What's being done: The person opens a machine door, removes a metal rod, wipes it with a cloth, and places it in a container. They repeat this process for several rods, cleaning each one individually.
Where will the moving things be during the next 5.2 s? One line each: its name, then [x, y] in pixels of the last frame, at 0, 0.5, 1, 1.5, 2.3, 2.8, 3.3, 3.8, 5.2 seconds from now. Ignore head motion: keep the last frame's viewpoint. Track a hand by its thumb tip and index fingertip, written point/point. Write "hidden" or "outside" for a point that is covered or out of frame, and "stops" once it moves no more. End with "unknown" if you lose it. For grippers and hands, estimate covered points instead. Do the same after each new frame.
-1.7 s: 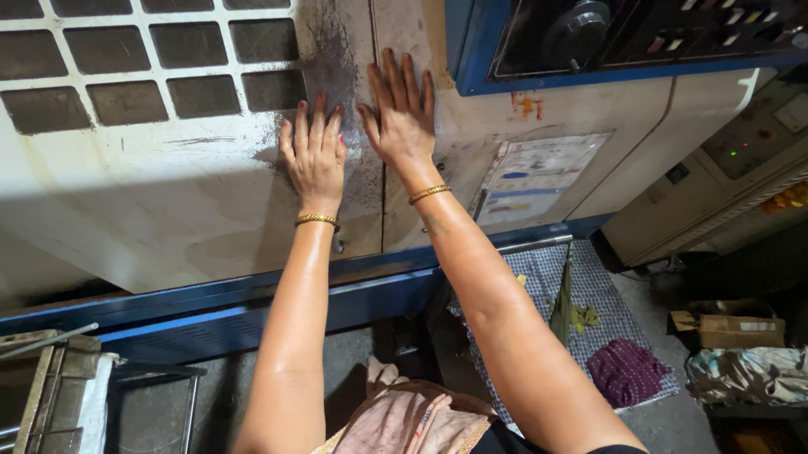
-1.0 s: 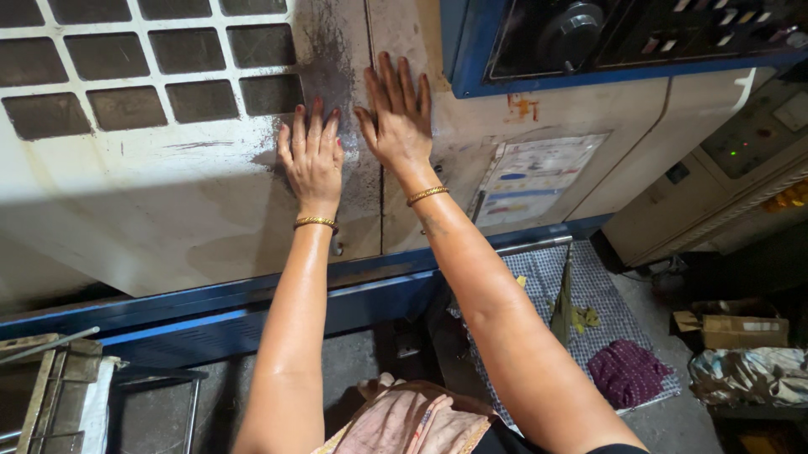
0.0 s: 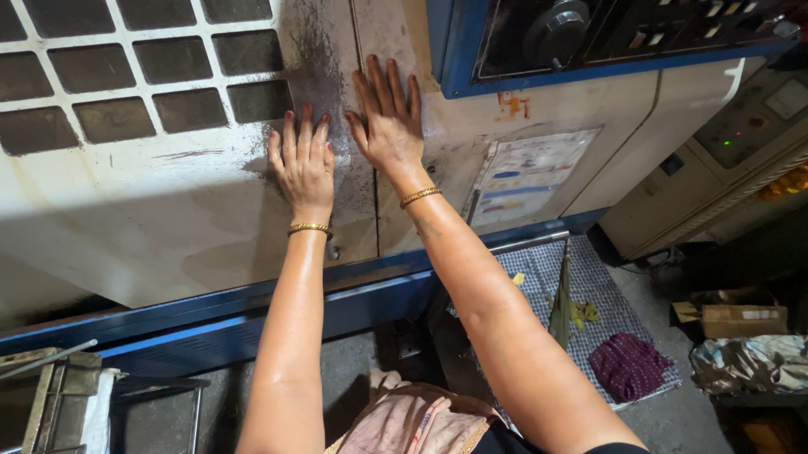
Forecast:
white sliding machine door with window grid: [193, 165] [193, 165] [193, 165] [193, 165] [193, 165] [195, 166] [132, 173] [50, 219] [8, 263]
left hand: [326, 144]/[324, 118] [325, 146]/[323, 118] [326, 144]/[324, 117] [326, 144]/[325, 118] [325, 195]/[338, 167] [328, 194]/[344, 171] [263, 206]/[280, 179] [185, 228]/[174, 184] [57, 254]/[28, 209]

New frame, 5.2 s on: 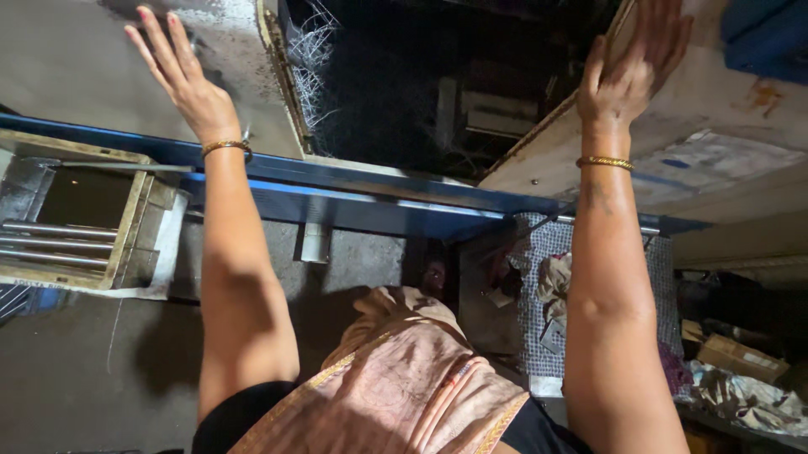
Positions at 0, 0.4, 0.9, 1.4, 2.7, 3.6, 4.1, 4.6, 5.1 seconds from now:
white sliding machine door with window grid: [126, 57] [111, 48] [80, 14] stops
shiny machined steel rod: hidden hidden outside outside outside [396, 52] [457, 291] [598, 345] [693, 342]
left hand: [183, 68]/[171, 7] [163, 58]/[147, 1] [161, 60]/[146, 3] [167, 62]/[150, 10] [167, 68]/[153, 20] [168, 65]/[158, 21] [142, 29]/outside [202, 125]/[187, 111] [496, 268]/[510, 269]
right hand: [602, 37]/outside [601, 33]/outside [587, 36]/outside [593, 9]/outside outside [442, 93]/[427, 98] [448, 276]/[448, 276] [521, 321]/[526, 319] [577, 314]/[585, 322]

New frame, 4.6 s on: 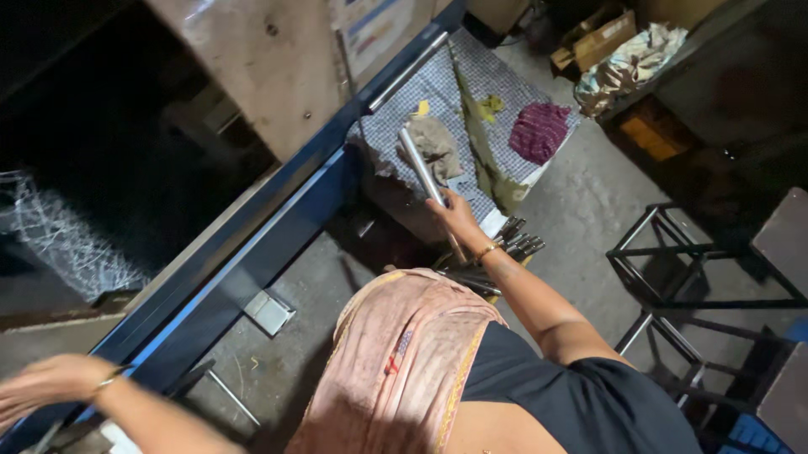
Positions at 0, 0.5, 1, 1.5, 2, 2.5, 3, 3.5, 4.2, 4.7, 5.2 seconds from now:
shiny machined steel rod: [432, 192] [470, 140] [463, 133] [474, 154] stops
dark steel rod with bright ends: [408, 72] [408, 72] [408, 72] [414, 59] [420, 56] [444, 53] [452, 27] [440, 15] [340, 170] [261, 240] [146, 142]
grey and pink wiping rag: [433, 149] [433, 149] [433, 149] [427, 133] [451, 122] [427, 75] [440, 68] [444, 120] [436, 126] stops
left hand: [6, 384]/outside [372, 188]/[382, 176] [422, 159]/[429, 145] [385, 96]/[375, 93] [379, 76]/[384, 85] [440, 83]/[433, 85] [442, 59]/[431, 57] [424, 12]/[408, 8] [319, 159]/[305, 165] [200, 314]/[191, 320] [35, 315]/[24, 319]
right hand: [427, 202]/[432, 194] [458, 149]/[470, 147] [460, 151]/[473, 138] [419, 157]/[411, 141] [476, 94]/[453, 91] [441, 60]/[428, 55] [458, 49]/[442, 50] [438, 105]/[446, 91] [368, 230]/[336, 221] [299, 200]/[281, 192] [159, 145]/[154, 112]

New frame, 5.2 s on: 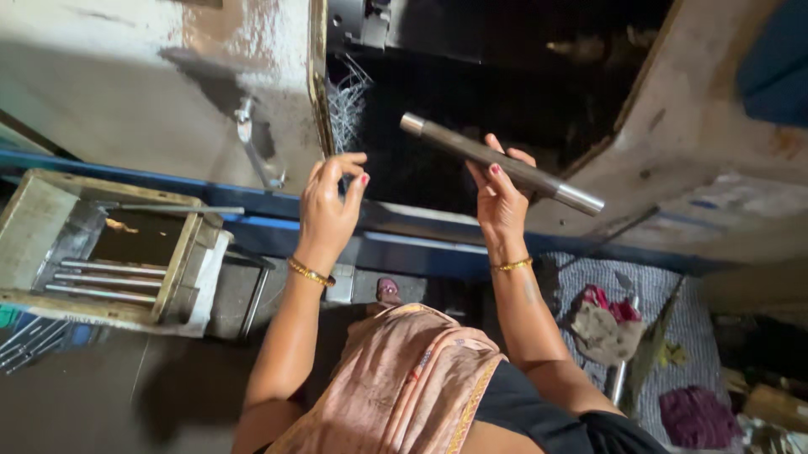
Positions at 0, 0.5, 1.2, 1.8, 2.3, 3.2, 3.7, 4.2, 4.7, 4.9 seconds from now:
dark steel rod with bright ends: [501, 164] [475, 50] [469, 38] [456, 38] [457, 37] [454, 28] stops
left hand: [362, 179]/[357, 176] [359, 7]/outside [368, 30]/outside [376, 42]/outside [375, 35]/outside [357, 41]/outside [342, 43]/[341, 2] [341, 41]/[335, 13] [340, 38]/[344, 3] [339, 36]/outside
right hand: [494, 168]/[512, 152] [469, 58]/[484, 42] [473, 47]/[474, 32] [463, 45]/[462, 38] [462, 43]/[462, 36] [522, 58]/[544, 33] [634, 64]/[669, 46] [633, 75]/[649, 79] [643, 60]/[663, 51] [641, 59]/[664, 48]

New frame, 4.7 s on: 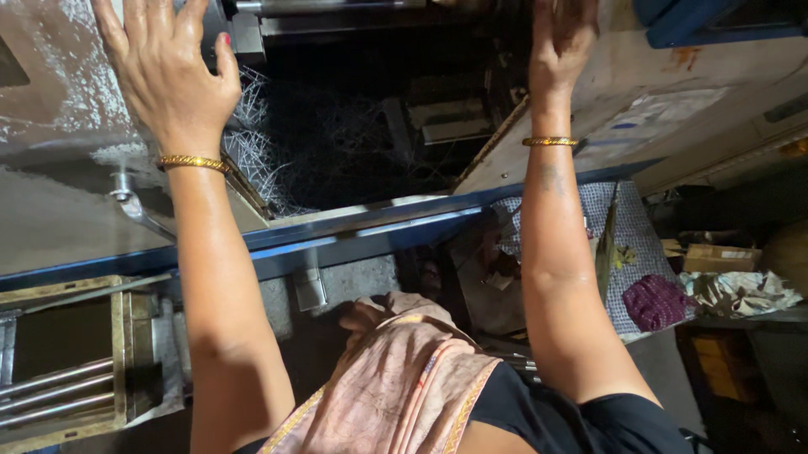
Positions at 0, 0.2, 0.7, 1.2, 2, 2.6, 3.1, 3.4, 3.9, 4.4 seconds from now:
left hand: [208, 57]/[197, 15] [206, 56]/[197, 10] [204, 55]/[193, 8] [202, 53]/[191, 13] [210, 47]/[200, 10] [211, 48]/[202, 11] [212, 41]/[206, 14] [208, 40]/[206, 16] [207, 37]/[205, 17] [194, 49]/[192, 22]
right hand: [541, 1]/outside [539, 1]/outside outside [544, 0]/outside [553, 7]/outside [558, 5]/outside [559, 5]/outside [555, 8]/outside [554, 8]/outside [546, 9]/outside

